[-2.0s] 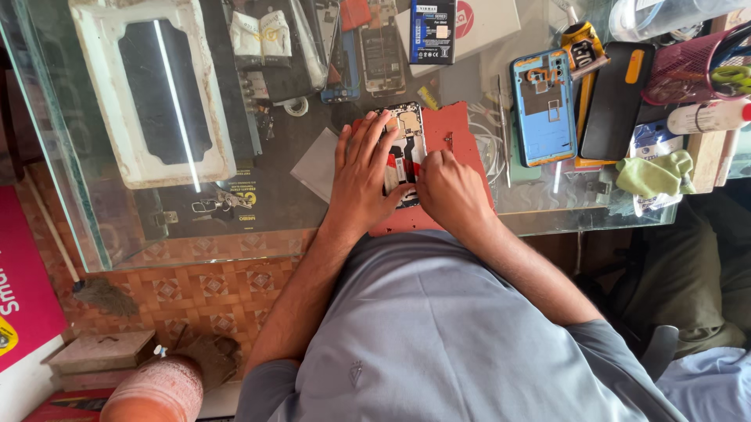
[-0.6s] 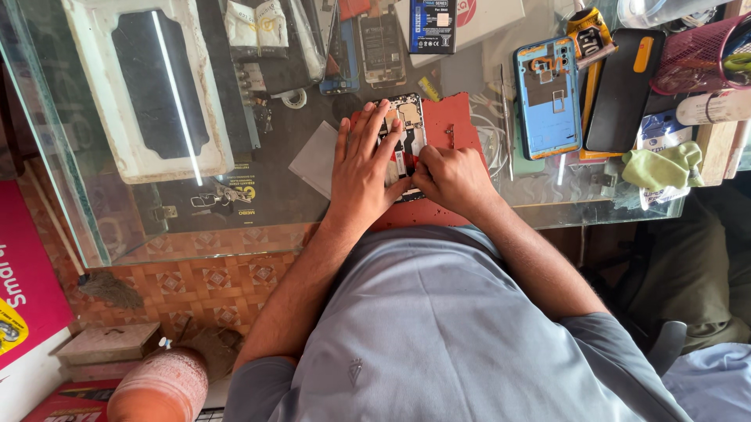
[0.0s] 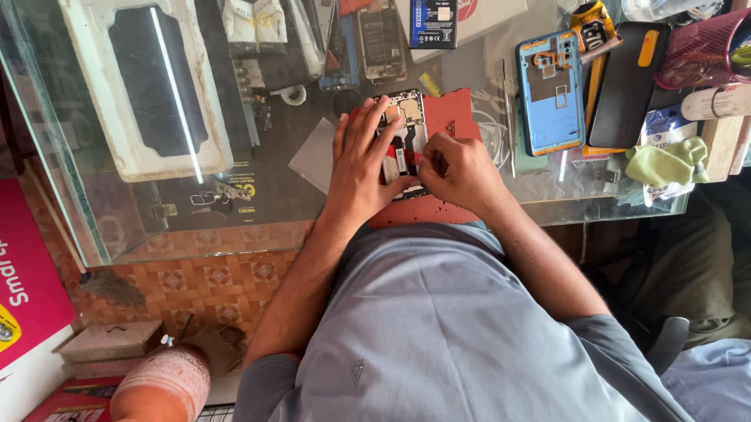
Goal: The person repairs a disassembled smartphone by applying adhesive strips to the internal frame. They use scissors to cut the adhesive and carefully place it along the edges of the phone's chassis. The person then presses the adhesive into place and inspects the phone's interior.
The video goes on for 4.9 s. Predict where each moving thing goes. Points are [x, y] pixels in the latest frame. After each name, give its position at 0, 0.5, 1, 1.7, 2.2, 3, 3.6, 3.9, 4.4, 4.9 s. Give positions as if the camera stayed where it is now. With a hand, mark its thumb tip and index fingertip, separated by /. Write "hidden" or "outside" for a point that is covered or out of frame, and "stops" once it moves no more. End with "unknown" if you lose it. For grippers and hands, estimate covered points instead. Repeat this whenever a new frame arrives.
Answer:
red plastic film strip: [399, 154] [396, 155] [397, 155] [402, 152] [403, 150] [530, 57] hidden hidden hidden hidden
clear plastic zip bag: [318, 156] [318, 156] [318, 156] [318, 156] [318, 156] [318, 156] [345, 167] [341, 161] [341, 161] [326, 157]
left hand: [416, 184]/[400, 117] [395, 163]/[383, 121] [391, 167]/[382, 120] [390, 167]/[382, 122] [390, 166]/[382, 122] [380, 148]/[384, 128] [334, 140]/[333, 122] [371, 172]/[325, 129] [371, 175]/[336, 122] [347, 156]/[317, 117]
right hand: [424, 164]/[432, 160] [410, 171]/[424, 166] [421, 152]/[431, 153] [422, 146]/[433, 151] [421, 144]/[431, 150] [507, 75]/[520, 89] [514, 27]/outside [524, 40]/[531, 25] [455, 150]/[469, 143] [480, 123]/[492, 123]

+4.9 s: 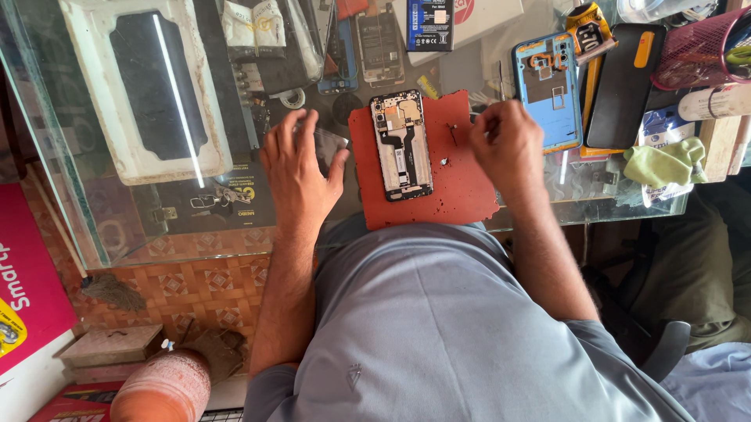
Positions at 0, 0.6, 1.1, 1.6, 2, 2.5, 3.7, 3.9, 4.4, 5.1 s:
clear plastic zip bag: [323, 152] [320, 147] [440, 157] [439, 143] [423, 134] [363, 95] [391, 100] [397, 102] [416, 119] [408, 118]
green-handled scissors: [736, 56] [736, 56] [736, 56] [644, 82] [580, 100] [510, 120] [492, 183] [468, 206] [464, 197] [455, 188]
left hand: [344, 153]/[313, 114] [306, 140]/[306, 129] [442, 154]/[440, 134] [427, 142]/[421, 100] [398, 136]/[394, 99] [369, 131]/[344, 95] [409, 135]/[389, 83] [417, 136]/[397, 90] [429, 151]/[415, 121] [424, 146]/[412, 123]
right hand: [476, 118]/[488, 117] [469, 141]/[473, 133] [470, 157]/[476, 149] outside [728, 97]/[741, 82] [533, 141]/[530, 100] [483, 192]/[481, 172] [458, 240]/[457, 194] [450, 237]/[443, 196] [444, 212]/[444, 210]

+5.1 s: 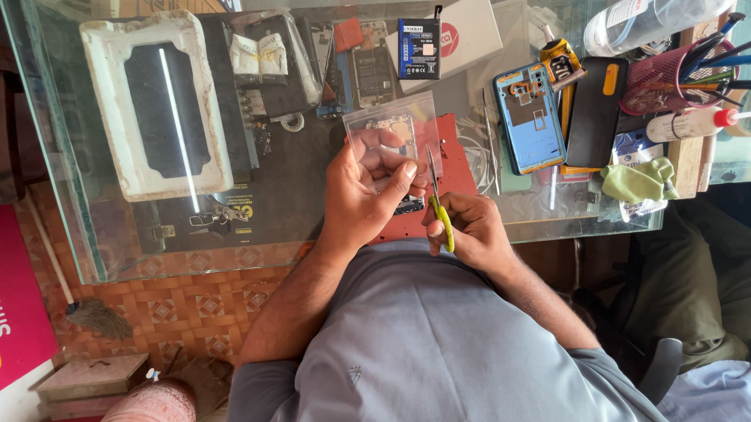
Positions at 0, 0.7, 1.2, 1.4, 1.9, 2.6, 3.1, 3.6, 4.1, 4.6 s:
clear plastic zip bag: [393, 140] [407, 154] [410, 166] [406, 167] [397, 169] [390, 168] [411, 179] [423, 176] [454, 200] [485, 222]
green-handled scissors: [437, 202] [440, 195] [444, 186] [440, 185] [434, 183] [436, 182] [448, 204] [432, 216] [532, 200] [547, 200]
left hand: [408, 165]/[397, 144] [417, 181]/[411, 158] [422, 193]/[416, 171] [419, 192]/[414, 174] [411, 187]/[408, 170] [401, 181]/[401, 176] [404, 176]/[415, 178] [418, 191]/[426, 201] [437, 204]/[446, 205] [473, 220]/[470, 222]
right hand: [429, 227]/[430, 226] [431, 208]/[423, 215] [449, 201]/[426, 214] [447, 195]/[429, 217] [439, 181]/[423, 211] [445, 175]/[423, 201] [471, 211]/[416, 227] [439, 238]/[425, 215] [543, 214]/[545, 197] [552, 201]/[555, 194]

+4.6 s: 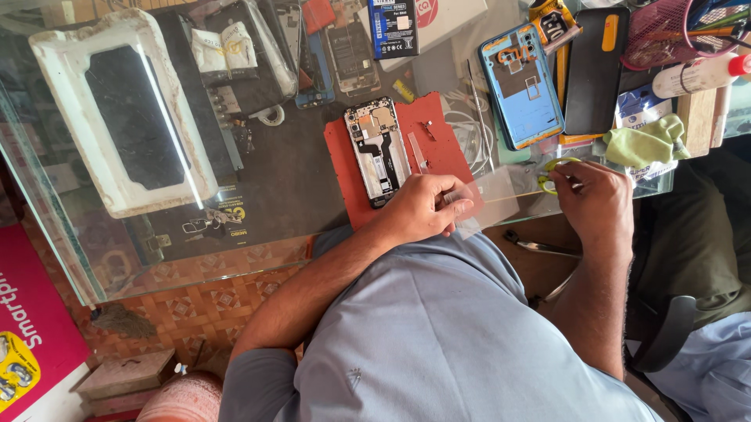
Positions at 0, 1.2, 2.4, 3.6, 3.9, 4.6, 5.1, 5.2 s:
clear plastic zip bag: [483, 202] [474, 109] stops
green-handled scissors: [547, 175] [533, 164] [505, 162] [497, 173] [499, 169] [477, 191] [444, 201] [441, 199]
translucent adhesive strip: [417, 150] [417, 150] [417, 150] [422, 165] [425, 170] [441, 161] [431, 144] [429, 141]
left hand: [468, 205]/[466, 207] [447, 136]/[452, 140] [423, 133]/[425, 109] [432, 180]/[424, 121] [429, 168]/[427, 134] [413, 151]/[402, 142] [406, 154]/[406, 141] [415, 159]/[417, 142]
right hand: [554, 174]/[557, 165] [549, 175]/[559, 165] [523, 239]/[517, 233] [498, 191]/[518, 180] [504, 191]/[518, 179] [482, 204]/[471, 200] [453, 218]/[443, 212] [450, 216]/[440, 208]

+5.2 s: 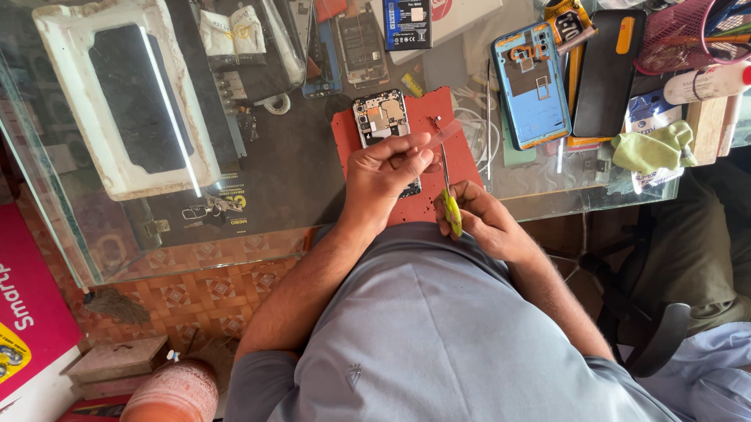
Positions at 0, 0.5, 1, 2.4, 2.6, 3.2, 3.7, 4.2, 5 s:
green-handled scissors: [448, 196] [450, 208] [441, 202] [474, 147] [469, 140] stops
translucent adhesive strip: [441, 136] [435, 143] [428, 166] [419, 176] [431, 188] [420, 179] [410, 178] [317, 168] [306, 174]
left hand: [423, 155]/[426, 138] [416, 151]/[423, 157] [425, 169]/[425, 173] [401, 175]/[404, 166] [400, 186]/[414, 170] [409, 183]/[418, 184] [401, 176]/[407, 181] [303, 169]/[301, 173] [412, 194]/[424, 197]
right hand: [454, 214]/[444, 206] [445, 242]/[441, 225] [445, 232]/[445, 226] [483, 163]/[478, 154] [456, 188]/[446, 185] [439, 176]/[446, 172] [442, 169]/[436, 167] [416, 164]/[420, 160] [424, 181]/[425, 180]

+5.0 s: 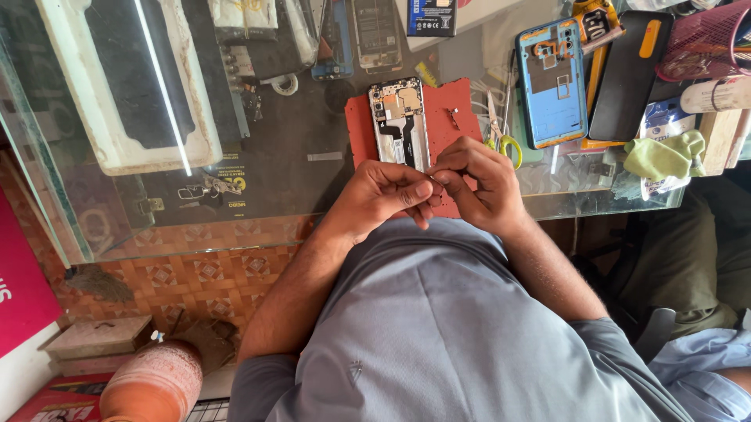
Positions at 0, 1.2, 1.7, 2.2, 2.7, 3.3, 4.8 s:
left hand: [425, 184]/[436, 188] [426, 179]/[429, 168] [410, 147]/[391, 131] [404, 143]/[403, 124] [404, 143]/[403, 124] [403, 143]/[404, 125] [401, 148]/[395, 144]
right hand: [438, 171]/[440, 170] [443, 181]/[448, 170] [440, 151]/[447, 146] [429, 165]/[427, 152] [434, 170]/[426, 155] [427, 197]/[421, 160] [466, 155]/[478, 151]

